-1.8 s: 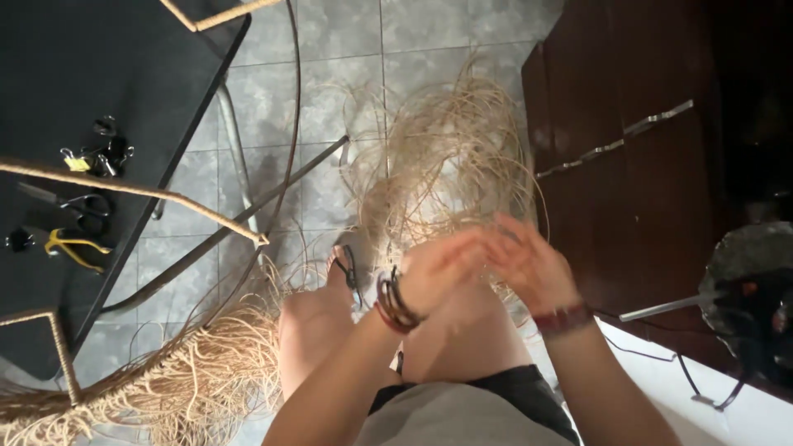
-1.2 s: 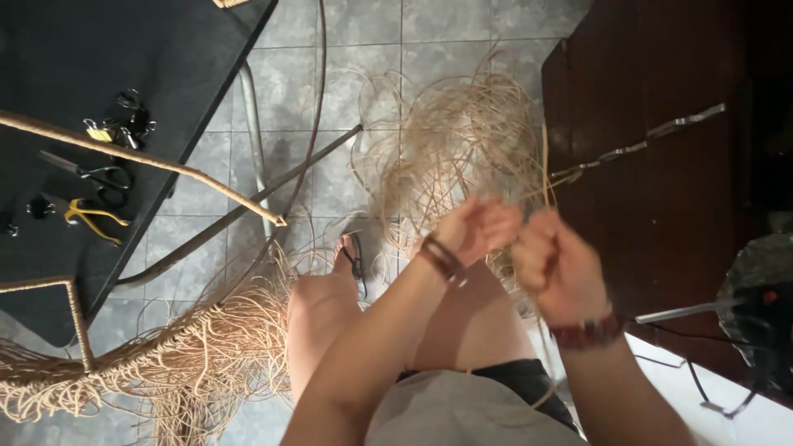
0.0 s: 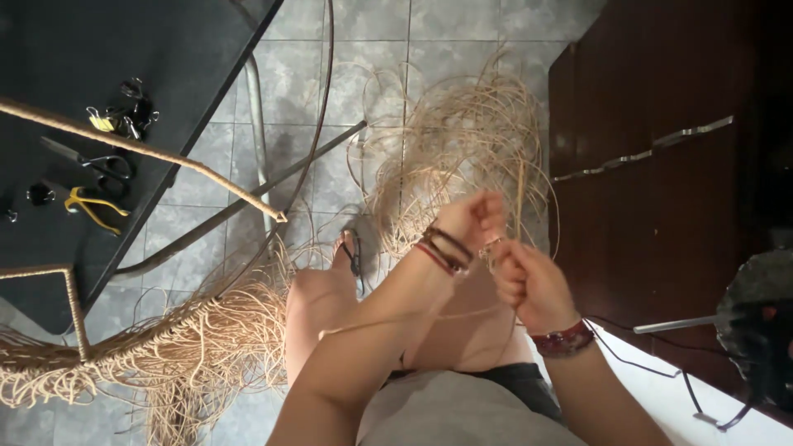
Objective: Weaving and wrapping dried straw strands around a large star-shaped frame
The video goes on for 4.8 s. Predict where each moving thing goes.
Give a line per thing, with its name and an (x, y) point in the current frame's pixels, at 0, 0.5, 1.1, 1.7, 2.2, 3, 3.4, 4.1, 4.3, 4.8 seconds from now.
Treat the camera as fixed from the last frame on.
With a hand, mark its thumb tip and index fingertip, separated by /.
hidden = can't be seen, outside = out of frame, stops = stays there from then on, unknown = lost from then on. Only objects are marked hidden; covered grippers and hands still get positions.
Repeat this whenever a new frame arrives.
single dried straw strand: (506, 248) (473, 220) (501, 186) (486, 227) (467, 227) (403, 254) (394, 271) (300, 347) (294, 361) (311, 394)
left hand: (490, 188)/(502, 197) (418, 262)/(428, 261) (409, 210)/(418, 212) (450, 262)/(465, 259) (451, 199)/(472, 199) (394, 212)/(412, 207) (402, 290)/(407, 289) (275, 337)/(292, 329) (265, 361)/(282, 361) (243, 420)/(240, 396)
right hand: (518, 238)/(503, 251) (539, 161)/(528, 150) (567, 148)/(542, 151) (532, 168)/(521, 158) (457, 249)/(445, 270) (416, 269)/(402, 295) (388, 230)/(366, 223) (302, 360)/(333, 392) (302, 370)/(339, 398) (334, 339)/(335, 334)

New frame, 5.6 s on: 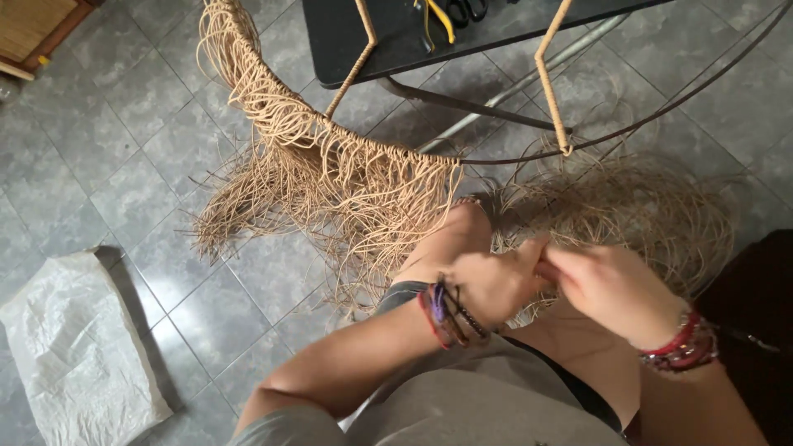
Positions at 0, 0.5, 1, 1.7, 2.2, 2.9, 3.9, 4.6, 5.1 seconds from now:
single dried straw strand: (543, 275) (523, 268) (516, 261) (505, 230) (490, 213) (477, 165) (518, 173) (497, 185) (489, 198)
left hand: (529, 273)/(529, 237) (524, 288)/(520, 230) (513, 275)/(512, 219) (468, 229)/(477, 220) (437, 211)/(436, 203) (493, 195)/(474, 170) (520, 178)/(514, 171) (509, 211)/(504, 196) (525, 282)/(513, 300)
right hand: (554, 271)/(556, 265) (530, 269)/(530, 263) (522, 259)/(528, 256) (544, 251)/(545, 245) (551, 223)/(552, 223) (491, 152)/(494, 151) (529, 182)/(526, 181) (508, 183)/(508, 182) (503, 183)/(503, 184)

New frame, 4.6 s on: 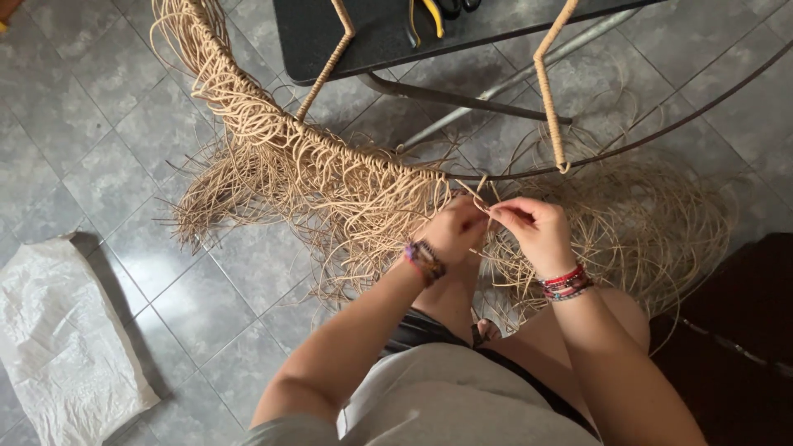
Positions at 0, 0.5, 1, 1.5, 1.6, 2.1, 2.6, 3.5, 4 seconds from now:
single dried straw strand: (482, 207) (472, 225) (464, 228) (458, 210) (456, 208) (452, 217) (453, 225) (447, 196) (433, 225)
left hand: (494, 234)/(490, 216) (507, 321)/(493, 338) (490, 283)/(475, 299) (468, 284)/(453, 284) (460, 277)/(446, 273) (440, 274)/(430, 282) (447, 242)/(453, 211) (441, 115)/(431, 125) (439, 243)/(446, 251)
right hand: (493, 208)/(494, 208) (488, 209)/(488, 209) (485, 212)/(482, 212) (471, 212)/(470, 218) (467, 211)/(464, 217) (464, 215)/(462, 222) (458, 214)/(451, 214) (467, 227)/(471, 225) (443, 261)/(437, 258)

